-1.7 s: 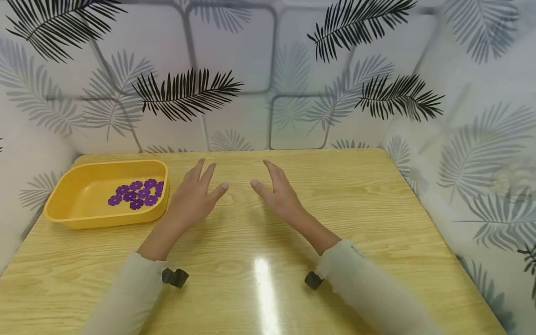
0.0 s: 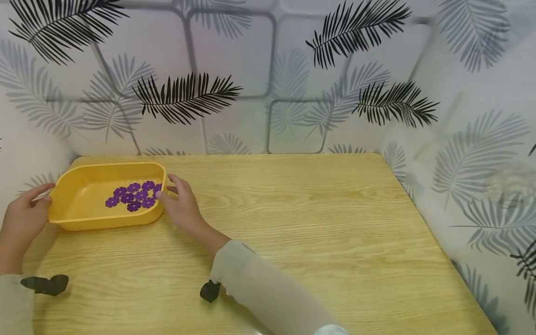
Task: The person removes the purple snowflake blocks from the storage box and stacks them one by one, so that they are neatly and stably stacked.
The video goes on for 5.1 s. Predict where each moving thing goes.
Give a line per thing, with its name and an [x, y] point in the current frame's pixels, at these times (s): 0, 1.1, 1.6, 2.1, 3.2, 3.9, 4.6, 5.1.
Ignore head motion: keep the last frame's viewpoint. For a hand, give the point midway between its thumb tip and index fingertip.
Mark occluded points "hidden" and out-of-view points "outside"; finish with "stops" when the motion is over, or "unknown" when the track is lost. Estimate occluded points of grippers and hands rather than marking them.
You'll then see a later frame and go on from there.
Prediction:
yellow plastic storage box: [106, 195] [106, 196] [128, 197] [153, 198] [213, 197] [242, 198] [253, 200] [255, 199]
purple snowflake block: [111, 202] [113, 203] [134, 204] [155, 205] [210, 204] [235, 205] [246, 207] [247, 205]
purple snowflake block: [120, 193] [121, 193] [141, 194] [161, 195] [213, 194] [238, 196] [248, 197] [249, 196]
purple snowflake block: [127, 198] [130, 199] [149, 199] [170, 200] [222, 199] [248, 201] [258, 203] [260, 202]
left hand: [67, 186] [76, 188] [95, 192] [118, 196] [175, 194] [202, 195] [213, 195] [213, 195]
right hand: [173, 180] [171, 188] [192, 187] [213, 187] [263, 189] [287, 192] [298, 194] [299, 190]

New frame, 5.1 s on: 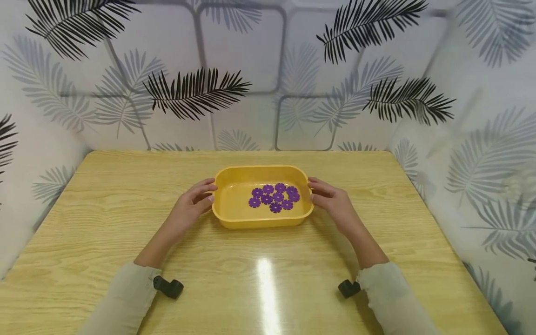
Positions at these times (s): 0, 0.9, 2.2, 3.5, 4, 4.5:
left hand: [221, 191] [239, 180] [261, 199] [264, 200] [265, 202] [266, 197]

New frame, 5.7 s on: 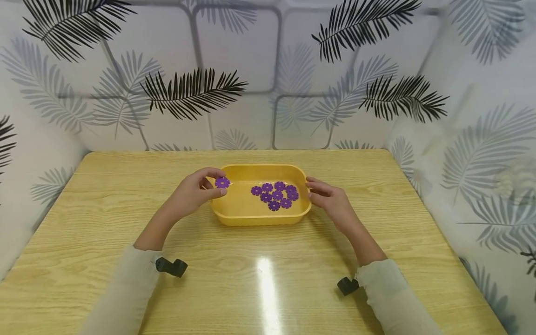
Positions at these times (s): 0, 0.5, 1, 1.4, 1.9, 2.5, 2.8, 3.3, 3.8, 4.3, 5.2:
purple snowflake block: [222, 183] [189, 193] [186, 204] [187, 207] stops
left hand: [231, 183] [201, 191] [199, 203] [198, 205] [199, 205] [205, 191] [228, 180] [252, 179] [260, 189] stops

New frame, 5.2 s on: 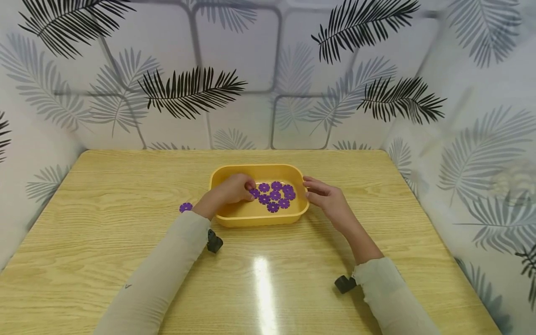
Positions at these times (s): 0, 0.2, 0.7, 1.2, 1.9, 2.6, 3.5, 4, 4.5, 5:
purple snowflake block: [254, 193] [254, 193] [254, 192] [254, 192] [260, 180] [235, 179] [189, 195] [184, 203] stops
left hand: [257, 192] [257, 192] [259, 191] [259, 193] [265, 184] [242, 181] [200, 194] [195, 202] stops

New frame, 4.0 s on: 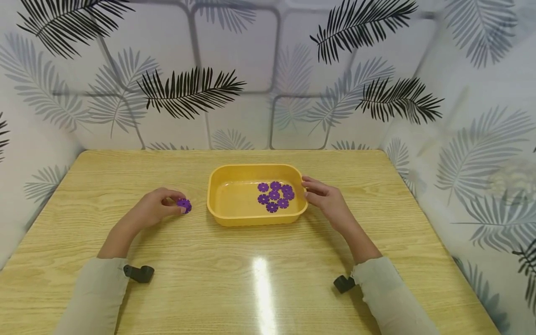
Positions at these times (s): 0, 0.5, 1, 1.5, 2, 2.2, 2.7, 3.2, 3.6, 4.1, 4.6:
left hand: [194, 202] [195, 204] [195, 205] [194, 201] [215, 182] [230, 179] [252, 180] [263, 188] [266, 195] stops

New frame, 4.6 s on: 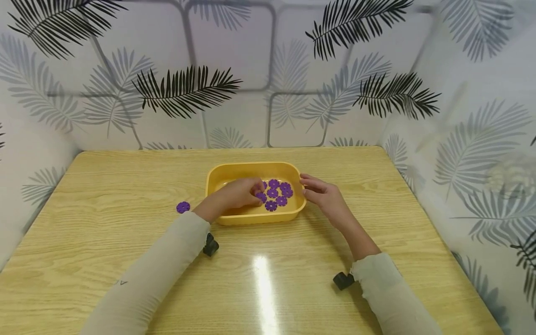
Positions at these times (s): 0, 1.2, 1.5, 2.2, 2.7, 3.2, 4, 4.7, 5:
purple snowflake block: [260, 196] [261, 192] [261, 187] [251, 187] [230, 190] [202, 193] [180, 200] [183, 205] [183, 205]
left hand: [265, 196] [267, 193] [267, 189] [258, 188] [237, 191] [213, 194] [194, 199] stops

